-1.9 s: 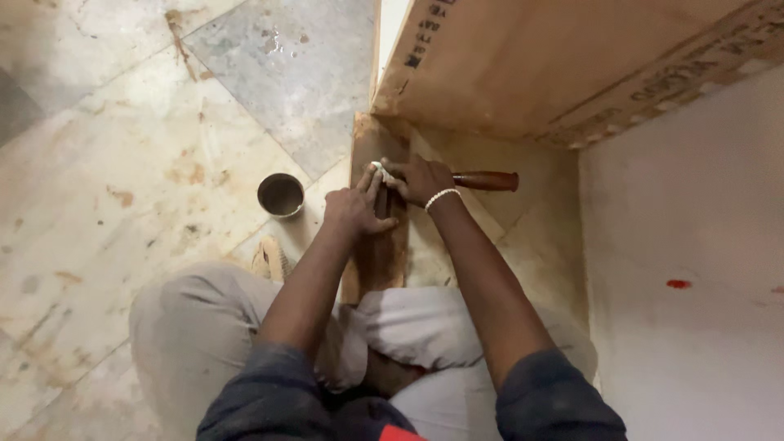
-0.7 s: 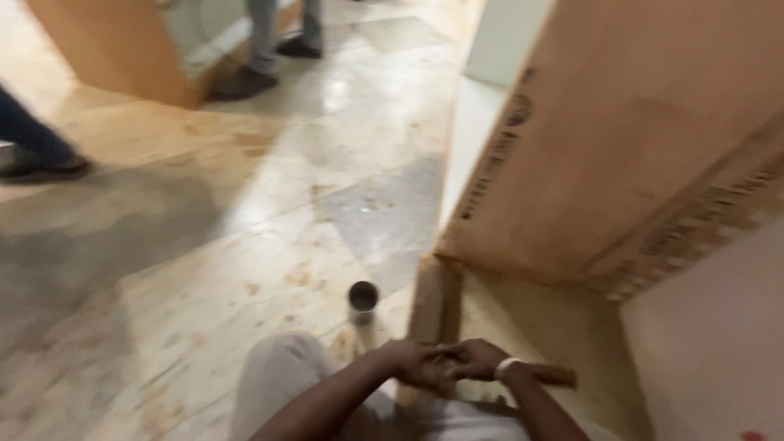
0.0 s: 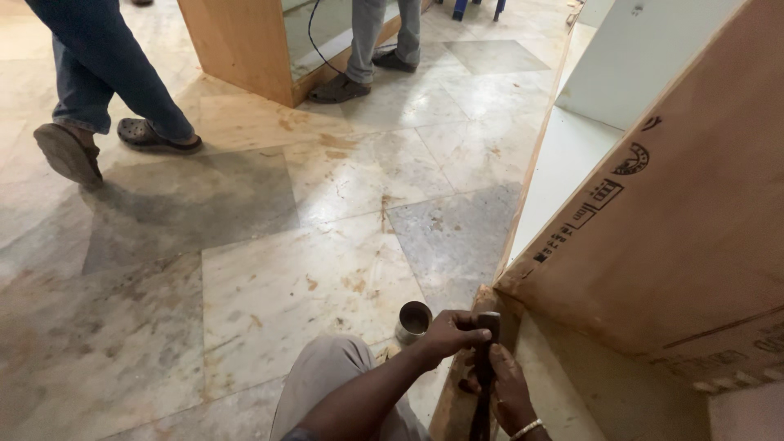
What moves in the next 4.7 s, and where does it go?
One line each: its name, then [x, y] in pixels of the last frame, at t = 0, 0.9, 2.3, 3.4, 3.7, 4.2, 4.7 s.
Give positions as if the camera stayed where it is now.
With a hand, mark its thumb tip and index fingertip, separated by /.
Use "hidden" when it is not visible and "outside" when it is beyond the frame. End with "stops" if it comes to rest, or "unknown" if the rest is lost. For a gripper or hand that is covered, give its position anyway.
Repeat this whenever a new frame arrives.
wide chisel with brown wooden handle: [485, 374] [482, 380] [481, 391] [492, 380] [460, 377] [456, 374] [450, 372]
left hand: [486, 335]/[490, 328] [481, 328]/[486, 313] [481, 327]/[485, 324] [465, 314]/[470, 312] [457, 312]/[465, 309] [464, 321]/[469, 309] [464, 324]/[471, 308]
right hand: [498, 345]/[477, 353] [486, 347]/[468, 356] [482, 359]/[474, 363] [480, 349]/[473, 354] [465, 343]/[457, 348] [462, 347]/[453, 348] [452, 347]/[443, 346]

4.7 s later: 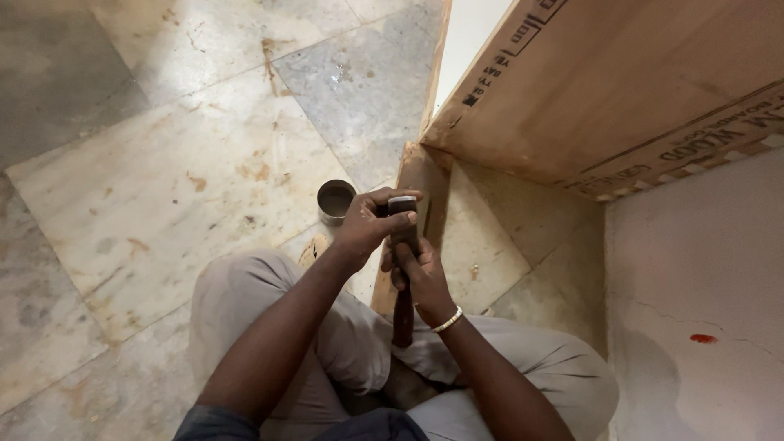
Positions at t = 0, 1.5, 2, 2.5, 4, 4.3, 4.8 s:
left hand: [412, 218]/[418, 197] [387, 189]/[393, 197] [396, 201]/[401, 196] [396, 203]/[401, 197] [400, 199]/[405, 193] stops
right hand: [401, 243]/[391, 242] [400, 246]/[400, 241] [400, 246]/[398, 238] [401, 246]/[399, 241] [497, 276]/[503, 220] [480, 276]/[477, 225] [469, 288]/[461, 243]

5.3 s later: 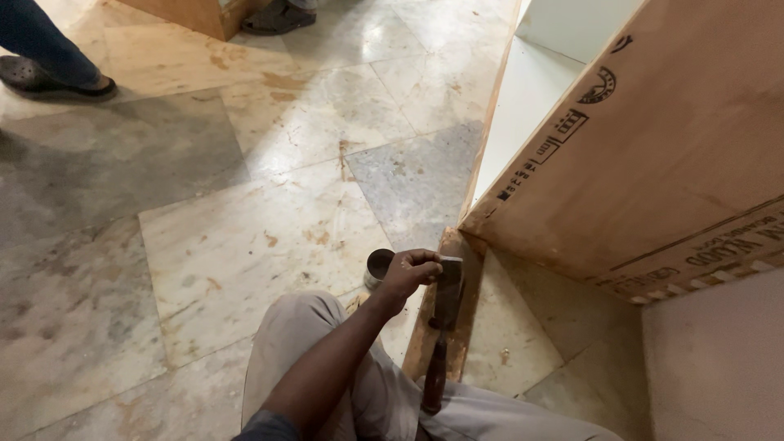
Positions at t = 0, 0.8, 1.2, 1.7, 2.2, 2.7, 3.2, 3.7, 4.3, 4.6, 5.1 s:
right hand: [509, 342]/[497, 310] [452, 324]/[445, 316] [448, 324]/[436, 322] [437, 337]/[432, 325] [449, 325]/[442, 311] [444, 327]/[433, 320] [439, 330]/[432, 327] [440, 331]/[431, 328] [450, 378]/[459, 310] outside/[460, 356] [500, 374]/[524, 279]

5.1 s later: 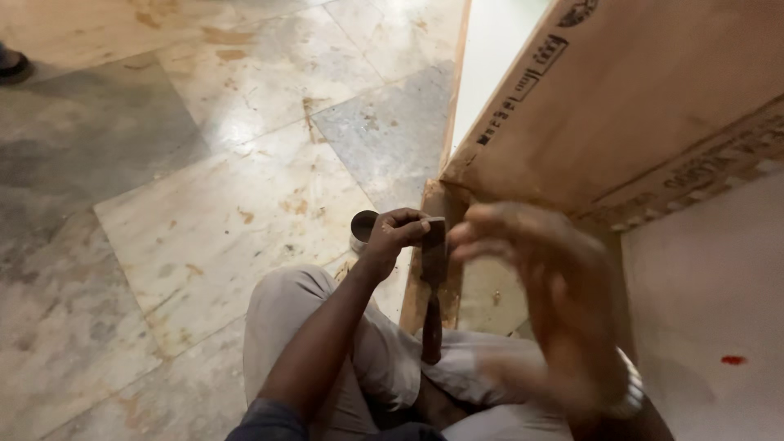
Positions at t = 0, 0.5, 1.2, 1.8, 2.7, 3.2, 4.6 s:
wide chisel with brown wooden handle: [434, 289] [431, 288] [421, 283] [425, 282] [459, 239] [409, 213] [473, 252]
left hand: [424, 224]/[429, 219] [421, 222]/[425, 219] [425, 217]/[413, 224] [423, 216]/[421, 218] [368, 181]/[367, 170] [356, 179]/[350, 164] [380, 203]/[378, 187]
right hand: [484, 345]/[501, 237] [439, 275]/[427, 271] [424, 277]/[417, 277] [427, 275]/[421, 278] [453, 228]/[452, 225] [383, 222]/[385, 224] [470, 250]/[466, 253]

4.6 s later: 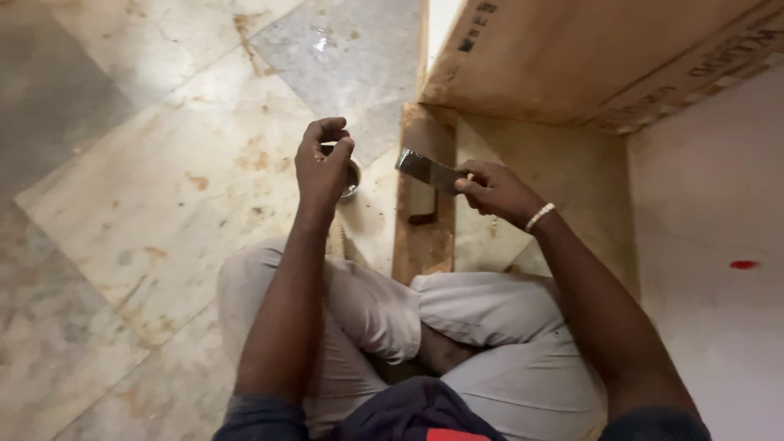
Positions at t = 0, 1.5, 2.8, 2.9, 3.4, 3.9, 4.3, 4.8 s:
wide chisel with brown wooden handle: [463, 186] [494, 192] [489, 184] [484, 201] [488, 194] [491, 173] [497, 160] [496, 168]
left hand: [348, 140]/[343, 121] [433, 237]/[421, 193] [434, 230]/[417, 178] [431, 259]/[418, 201] [438, 246]/[421, 191] [441, 223]/[425, 167] [450, 208]/[433, 148] [438, 221]/[429, 164]
right hand: [459, 185]/[455, 188] [453, 205]/[446, 186] [446, 197]/[436, 182] [447, 215]/[436, 200] [450, 204]/[439, 190] [450, 183]/[446, 168] [456, 169]/[448, 154] [460, 179]/[448, 165]

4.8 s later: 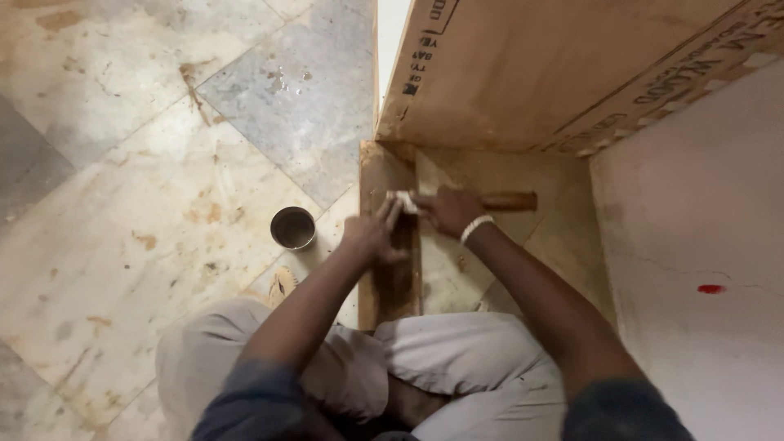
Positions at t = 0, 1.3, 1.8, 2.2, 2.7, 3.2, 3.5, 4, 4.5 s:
wide chisel with brown wooden handle: [462, 201] [388, 280] [378, 290] [376, 295] [382, 292] [387, 291] [391, 287] [383, 288] [382, 291]
left hand: [406, 260]/[395, 199] [379, 224]/[386, 196] [382, 228]/[384, 203] [377, 210]/[380, 207] [375, 206]/[377, 205] [370, 204]/[370, 206] [367, 200]/[369, 203] [386, 231]/[389, 211] [383, 227]/[385, 205]
right hand: [426, 215]/[413, 201] [392, 254]/[374, 262] [381, 261]/[364, 265] [377, 264]/[362, 258] [381, 258]/[369, 258] [385, 256]/[374, 255] [393, 252]/[379, 248] [381, 260]/[371, 255] [376, 265]/[369, 258]

